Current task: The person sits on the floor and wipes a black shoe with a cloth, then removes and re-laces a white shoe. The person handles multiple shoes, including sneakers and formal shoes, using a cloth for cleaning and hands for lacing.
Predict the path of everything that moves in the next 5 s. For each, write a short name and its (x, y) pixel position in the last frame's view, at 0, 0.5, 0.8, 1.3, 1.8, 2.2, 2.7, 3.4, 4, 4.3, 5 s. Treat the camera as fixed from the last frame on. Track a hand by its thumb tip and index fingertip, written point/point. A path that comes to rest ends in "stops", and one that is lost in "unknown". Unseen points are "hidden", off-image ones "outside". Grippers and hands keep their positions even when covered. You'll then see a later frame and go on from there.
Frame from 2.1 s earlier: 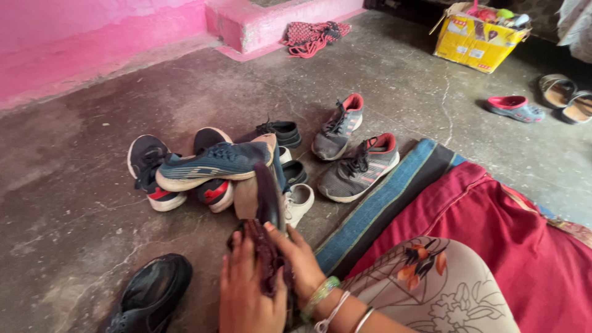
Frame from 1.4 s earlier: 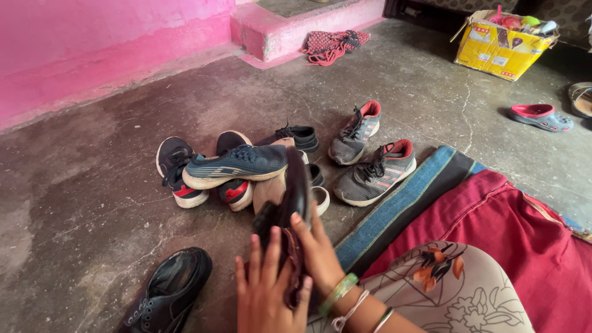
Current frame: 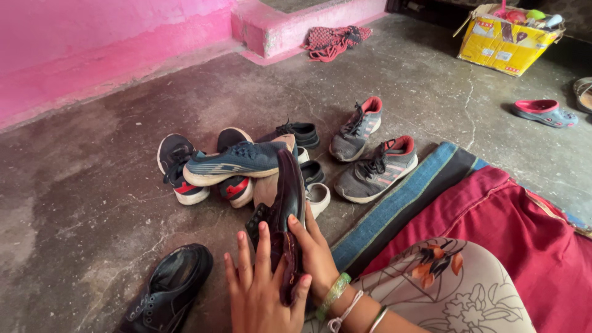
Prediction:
black leather formal shoe: (287, 211) (320, 205) (326, 201) (275, 212) (252, 243) (239, 267) (275, 274) (271, 275) (252, 286) (270, 286) (278, 276)
dark maroon cloth: (287, 264) (288, 262) (276, 254) (281, 269) (247, 268) (196, 250) (246, 264) (242, 255) (190, 251) (239, 273) (252, 276)
left hand: (308, 276)/(289, 241) (315, 285)/(311, 250) (291, 285)/(285, 256) (299, 280)/(282, 240) (257, 271)/(249, 241) (206, 249)/(195, 233) (257, 254)/(247, 259) (251, 254)/(247, 248) (196, 242)/(186, 234) (245, 259)/(240, 254) (269, 262)/(265, 255)
right hand: (293, 216)/(299, 200) (346, 185)/(314, 188) (351, 180)/(320, 182) (286, 237)/(282, 194) (256, 288)/(262, 231) (258, 327)/(247, 254) (274, 279)/(278, 243) (285, 254)/(277, 242) (291, 264)/(274, 250) (294, 258)/(278, 248) (287, 235)/(266, 248)

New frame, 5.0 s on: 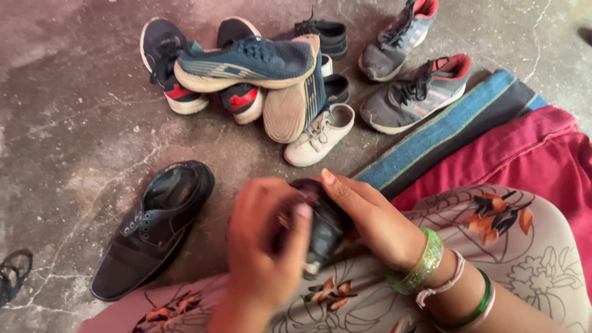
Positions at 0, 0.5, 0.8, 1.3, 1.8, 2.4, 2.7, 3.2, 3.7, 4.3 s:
black leather formal shoe: (310, 225) (275, 215) (297, 192) (279, 235) (313, 197) (261, 225) (229, 243) (291, 158) (267, 198) (245, 218)
dark maroon cloth: (283, 224) (143, 227) (272, 193) (256, 249) (301, 186) (225, 190) (198, 218) (261, 163) (222, 196) (220, 234)
left hand: (304, 210)/(300, 200) (148, 214)/(139, 186) (300, 209)/(276, 170) (275, 175)/(251, 201) (316, 181)/(303, 155) (236, 181)/(225, 195) (207, 186)/(190, 215) (287, 174)/(255, 130) (240, 188)/(210, 172) (202, 177)/(214, 202)
right hand: (326, 178)/(294, 190) (277, 257)/(291, 169) (284, 220)/(302, 151) (276, 265)/(286, 149) (290, 209)/(317, 127) (260, 248)/(256, 178) (239, 267)/(229, 200) (279, 191)/(295, 134) (265, 232)/(261, 165) (252, 249)/(255, 180)

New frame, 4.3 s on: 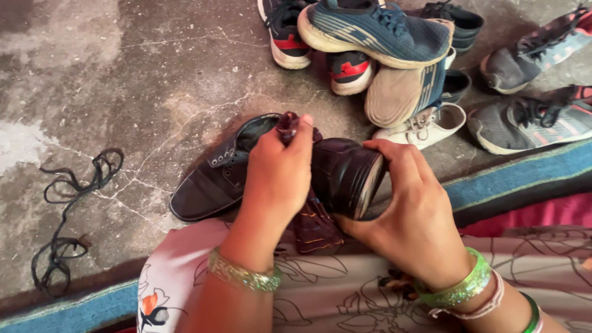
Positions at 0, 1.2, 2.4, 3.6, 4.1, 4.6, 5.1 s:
black leather formal shoe: (344, 178) (428, 154) (437, 152) (410, 157) (407, 162) (417, 153) (148, 77)
dark maroon cloth: (303, 185) (365, 163) (388, 181) (316, 167) (321, 165) (337, 170) (87, 136)
left hand: (306, 123)/(304, 153) (385, 179)/(373, 152) (413, 210)/(407, 153) (333, 165)/(312, 161) (350, 168)/(324, 171) (375, 200)/(348, 172) (143, 146)/(90, 152)
right hand: (339, 211)/(371, 142) (431, 153)/(482, 137) (436, 152)/(486, 137) (499, 148)/(538, 132) (498, 142)/(509, 132) (508, 127)/(513, 115) (446, 155)/(444, 129)

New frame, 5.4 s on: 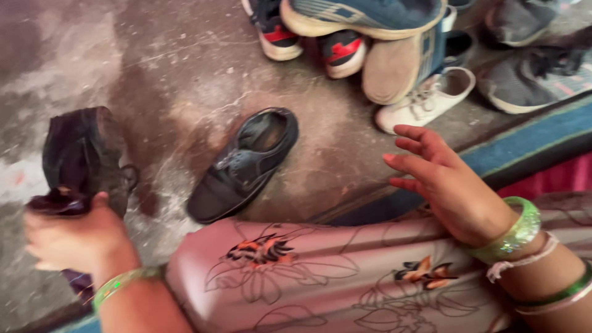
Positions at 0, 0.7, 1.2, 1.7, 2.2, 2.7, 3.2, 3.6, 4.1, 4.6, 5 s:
black leather formal shoe: (85, 166) (119, 193) stops
black leather formal shoe: (242, 166) (242, 166) (274, 158) (369, 174) (358, 172) (354, 175) (361, 129) (372, 107) (353, 119) (343, 92) (357, 91)
dark maroon cloth: (61, 207) (169, 149) (285, 149) (276, 143) (266, 138) (337, 159) (363, 157) (372, 152) (319, 146) (322, 170) (381, 127)
left hand: (104, 197)/(32, 217) (194, 146)/(175, 143) (281, 158)/(275, 138) (362, 200)/(374, 184) (280, 141)/(268, 132) (349, 169)/(336, 150) (393, 162)/(362, 131) (400, 167)/(380, 129) (280, 113)/(283, 90) (388, 144)/(387, 106) (391, 137)/(376, 110)
right hand: (396, 158)/(393, 129) (373, 163)/(390, 127) (367, 141)/(387, 107) (351, 148)/(361, 162) (363, 160)/(382, 170) (362, 146)/(350, 168) (389, 120)/(360, 138) (384, 126)/(386, 128) (374, 133)/(369, 119) (379, 130)/(361, 120) (379, 128)/(368, 111)

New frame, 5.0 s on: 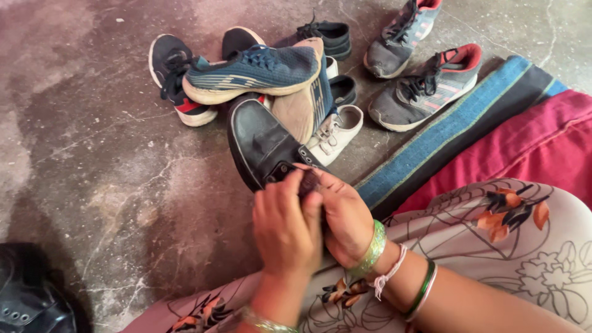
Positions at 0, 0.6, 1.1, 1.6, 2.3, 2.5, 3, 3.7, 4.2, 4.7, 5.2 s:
black leather formal shoe: (276, 157) (273, 181) (294, 164) (304, 161) (286, 171) (285, 196) (283, 194) (278, 186) (313, 150) (281, 198) (279, 189)
dark maroon cloth: (307, 183) hidden hidden hidden (277, 177) (277, 182) (263, 172) (234, 179) (336, 227) (215, 180) (221, 183)
left hand: (318, 191)/(300, 167) (258, 170)/(248, 153) (318, 200)/(306, 182) (343, 215)/(332, 196) (282, 182)/(272, 174) (280, 182)/(270, 174) (262, 171)/(253, 163) (245, 175)/(229, 169) (340, 230)/(325, 212) (225, 174)/(210, 170) (230, 172)/(209, 169)
right hand: (307, 181)/(293, 168) (308, 189)/(287, 184) (326, 167)/(306, 163) (338, 162)/(320, 155) (311, 173)/(294, 167) (304, 194)/(287, 184) (302, 191)/(282, 187) (303, 194)/(286, 190) (349, 151)/(332, 145) (315, 188)/(299, 183) (286, 214)/(279, 204)

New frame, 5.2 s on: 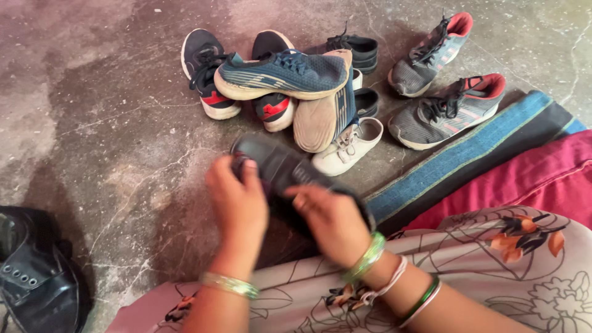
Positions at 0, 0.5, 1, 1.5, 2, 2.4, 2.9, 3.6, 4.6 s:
black leather formal shoe: (296, 180) (278, 223) (281, 224) (294, 228) (294, 195) (280, 177) (278, 183) stops
dark maroon cloth: (240, 168) (237, 189) (256, 200) (277, 204) (266, 231) (240, 227) (245, 227) (289, 206) (249, 223)
left hand: (251, 159)/(230, 153) (244, 197)/(224, 188) (268, 215)/(261, 205) (290, 215)/(264, 200) (321, 229)/(327, 212) (291, 212)/(289, 205) (305, 220)/(307, 220) (295, 200)/(296, 177) (311, 227)/(321, 215)
right hand: (301, 205)/(294, 195) (290, 230)/(297, 225) (297, 218)/(293, 207) (308, 189)/(300, 204) (323, 170)/(316, 178) (309, 179)/(311, 168) (309, 175)/(311, 166) (317, 179)/(312, 173) (353, 158)/(312, 169)

